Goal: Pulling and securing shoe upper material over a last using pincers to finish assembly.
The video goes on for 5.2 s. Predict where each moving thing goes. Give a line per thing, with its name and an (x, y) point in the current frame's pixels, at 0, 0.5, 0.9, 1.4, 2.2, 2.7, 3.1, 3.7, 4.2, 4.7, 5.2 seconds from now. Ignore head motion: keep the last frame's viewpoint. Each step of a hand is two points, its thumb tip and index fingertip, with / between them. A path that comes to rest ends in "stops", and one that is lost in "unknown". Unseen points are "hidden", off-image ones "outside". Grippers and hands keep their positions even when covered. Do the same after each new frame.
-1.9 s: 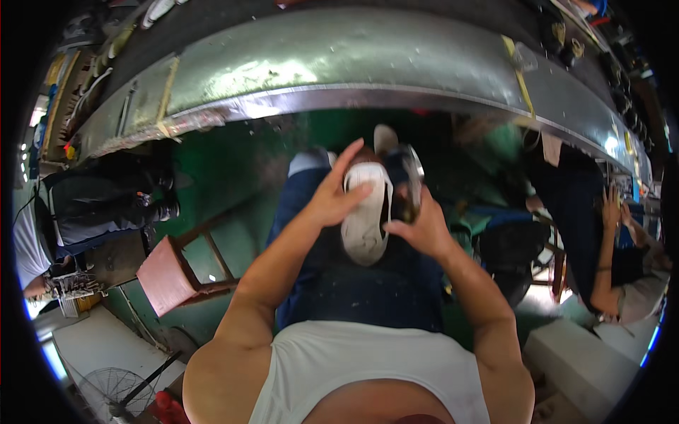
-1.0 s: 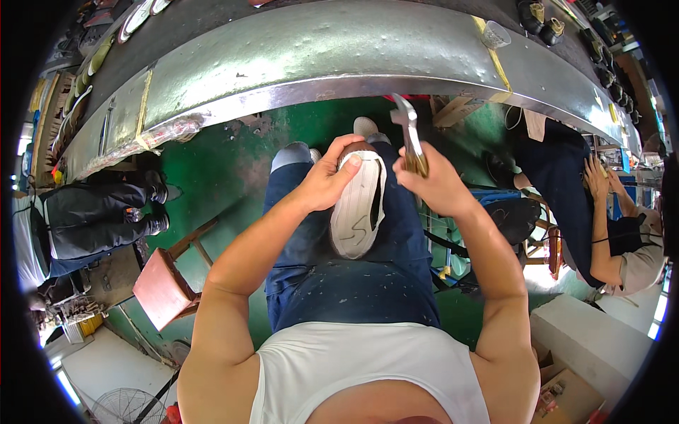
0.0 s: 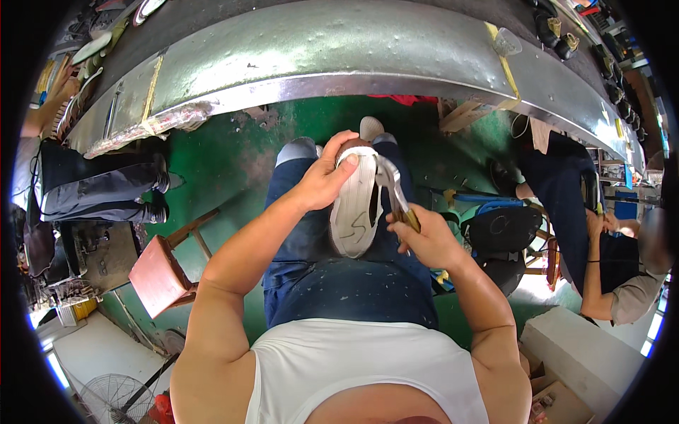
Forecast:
metal lasting pincers: (397, 195) (388, 192) (380, 182) (379, 194) (419, 128) (430, 131) (405, 181) (405, 227) (377, 234) (377, 222) (393, 194)
brown leather shoe on last: (355, 201) (357, 201) (351, 202) (349, 203) (387, 202) (396, 194) (368, 199) (372, 205) (373, 202) (370, 202) (372, 196)
left hand: (356, 158)/(357, 136) (359, 163)/(357, 135) (349, 160)/(348, 138) (348, 168)/(347, 142) (377, 221)/(373, 178) (387, 222)/(379, 187) (348, 179)/(355, 191) (353, 226)/(364, 193) (361, 243)/(354, 193) (342, 186)/(366, 192) (349, 190)/(351, 178)
right hand: (395, 229)/(391, 222) (388, 213)/(376, 211) (381, 207)/(380, 204) (394, 218)/(398, 209) (408, 152)/(414, 150) (411, 156)/(427, 152) (380, 212)/(391, 193) (411, 250)/(409, 232) (395, 249)/(391, 238) (392, 241)/(399, 232) (401, 215)/(406, 192)

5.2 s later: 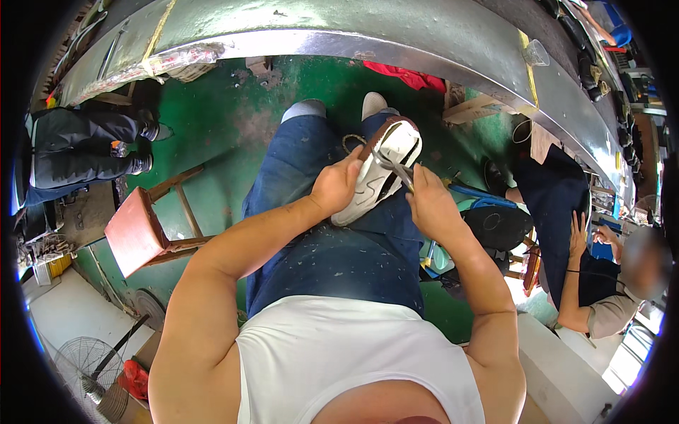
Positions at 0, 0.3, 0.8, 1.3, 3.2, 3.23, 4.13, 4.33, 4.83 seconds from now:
metal lasting pincers: (401, 173) (404, 178) (404, 157) (396, 176) (385, 180) (386, 180) (417, 153) (410, 152) (382, 205)
brown leather shoe on last: (377, 172) (380, 173) (379, 171) (374, 171) (361, 177) (361, 178) (366, 179) stops
left hand: (355, 161)/(357, 149) (372, 174)/(383, 148) (376, 189)/(391, 156) (360, 185)/(347, 160) (366, 147)/(369, 145) (366, 147)/(368, 144) (387, 160)/(376, 149) (388, 167)/(375, 151) (392, 169)/(377, 153)
right hand: (406, 196)/(415, 174) (406, 197)/(413, 187) (404, 172)/(410, 166) (398, 193)/(401, 185) (386, 197)/(392, 200) (386, 198)/(392, 201) (419, 172)/(416, 183) (413, 174)/(418, 185) (406, 223)/(410, 210)

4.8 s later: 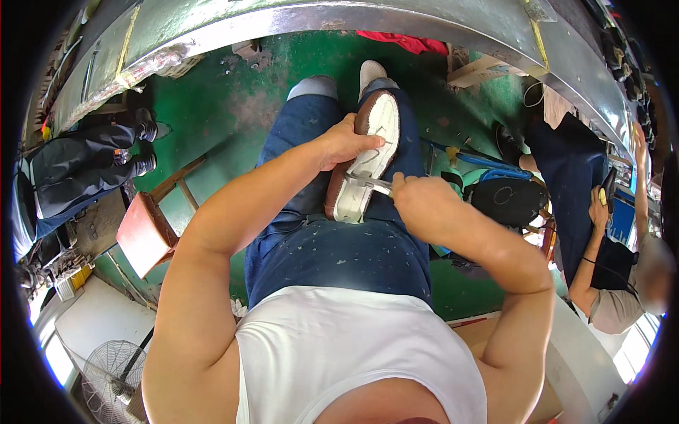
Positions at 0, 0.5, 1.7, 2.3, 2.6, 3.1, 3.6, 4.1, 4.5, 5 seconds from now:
metal lasting pincers: (376, 184) (383, 183) (396, 186) (427, 166) (467, 33) (467, 22) (478, 31) (470, 30) (448, 10) outside
brown leather shoe on last: (364, 157) (361, 153) (376, 153) (299, 95) outside outside stops
brown leather shoe on last: hidden hidden hidden hidden hidden hidden hidden hidden outside (159, 16)
left hand: (384, 143)/(369, 126) (365, 165)/(364, 112) (369, 200)/(345, 142) (299, 61)/(306, 42) unknown
right hand: (403, 203)/(406, 188) (394, 190)/(396, 179) (401, 198)/(406, 194) (424, 186)/(428, 183) (469, 56)/(486, 22) (469, 36)/(484, 12) (472, 33)/(486, 21) (474, 40)/(479, 14) (457, 26)/(467, 2) (449, 11)/outside

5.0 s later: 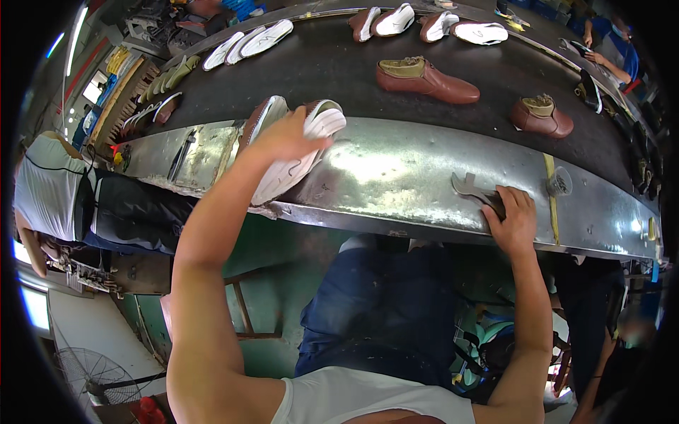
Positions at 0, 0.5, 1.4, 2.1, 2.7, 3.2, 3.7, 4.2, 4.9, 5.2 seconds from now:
metal lasting pincers: (476, 193) (484, 231) (402, 323) (409, 318) (420, 288) (447, 317) (419, 340) (416, 338) (450, 317) (435, 306)
brown leather shoe on last: (297, 154) (327, 242) (363, 344) (370, 333) (377, 323) (407, 323) (411, 327) (408, 318) (412, 320) (414, 319)
left hand: (324, 147)/(298, 111) (347, 191)/(343, 154) (369, 307)/(375, 282) (376, 292)/(378, 270) (368, 308)/(373, 277) (390, 338)/(404, 299) (394, 327)/(397, 306) (392, 307)/(393, 297) (407, 322)/(421, 302) (407, 334)/(422, 308)
right hand: (488, 208)/(501, 189) (487, 260)/(503, 234) (400, 346)/(401, 342) (414, 342)/(416, 338) (401, 309)/(409, 306) (432, 336)/(434, 331) (432, 354)/(438, 342) (428, 356)/(433, 338) (449, 335)/(451, 331) (436, 317)/(442, 310)

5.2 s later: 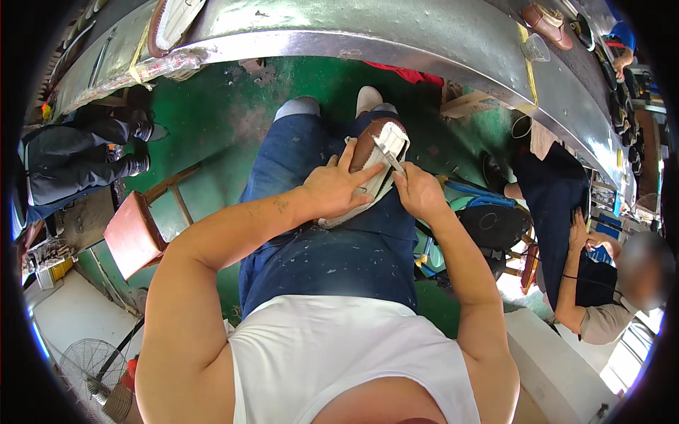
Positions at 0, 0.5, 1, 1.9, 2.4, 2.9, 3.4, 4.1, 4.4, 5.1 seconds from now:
metal lasting pincers: (392, 159) (379, 187) (419, 191) (374, 173) (379, 186) (405, 160) (374, 203) (367, 197) (373, 211) (362, 221)
brown leather shoe on last: (369, 172) (367, 173) (364, 170) (347, 178) (352, 179) (352, 182) (355, 179) (350, 174) (359, 178) (357, 178)
left hand: (361, 194)/(377, 162) (343, 209)/(338, 152) (412, 147)/(408, 110) (336, 144)/(353, 143) (363, 151)/(367, 141) (372, 162)/(366, 154) (375, 163)/(374, 161) (355, 173)/(362, 145) (363, 183)/(365, 150) (356, 177)/(356, 149)
right hand: (395, 172)/(400, 166) (386, 205)/(392, 201) (408, 205)/(408, 195) (380, 195)/(390, 190) (374, 205)/(367, 212) (404, 175)/(401, 187) (389, 225)/(390, 202) (375, 207)/(379, 196) (388, 229)/(391, 200) (389, 232)/(389, 225)

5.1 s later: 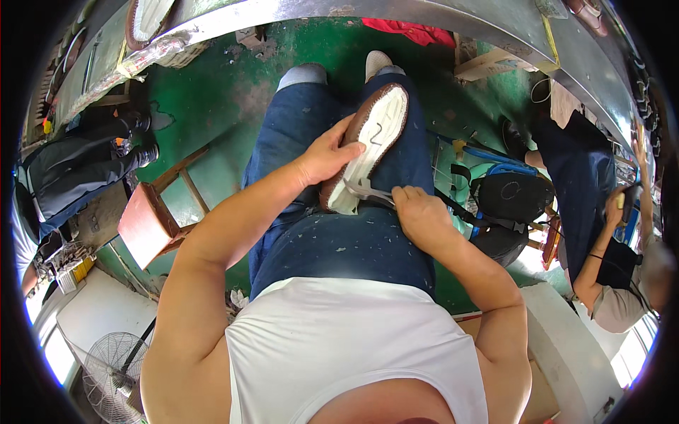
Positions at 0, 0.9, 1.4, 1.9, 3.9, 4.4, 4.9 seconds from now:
metal lasting pincers: (373, 194) (404, 158) (416, 151) (420, 151) (405, 72) (406, 83) (411, 142)
brown leather shoe on last: (366, 148) (365, 143) outside outside hidden hidden hidden
brown leather shoe on last: (150, 20) (150, 20) (150, 20) (150, 20) (344, 146) (395, 127) (349, 138)
left hand: (364, 147)/(364, 117) (359, 169)/(351, 118) outside outside (377, 109)/(382, 66) (397, 106)/(411, 84) (360, 118)/(366, 65)
right hand: (403, 205)/(403, 198) (404, 177)/(400, 179) (423, 157)/(404, 169) (424, 154)/(404, 168) (401, 102)/(406, 76) (424, 93)/(430, 77) (408, 171)/(401, 157)

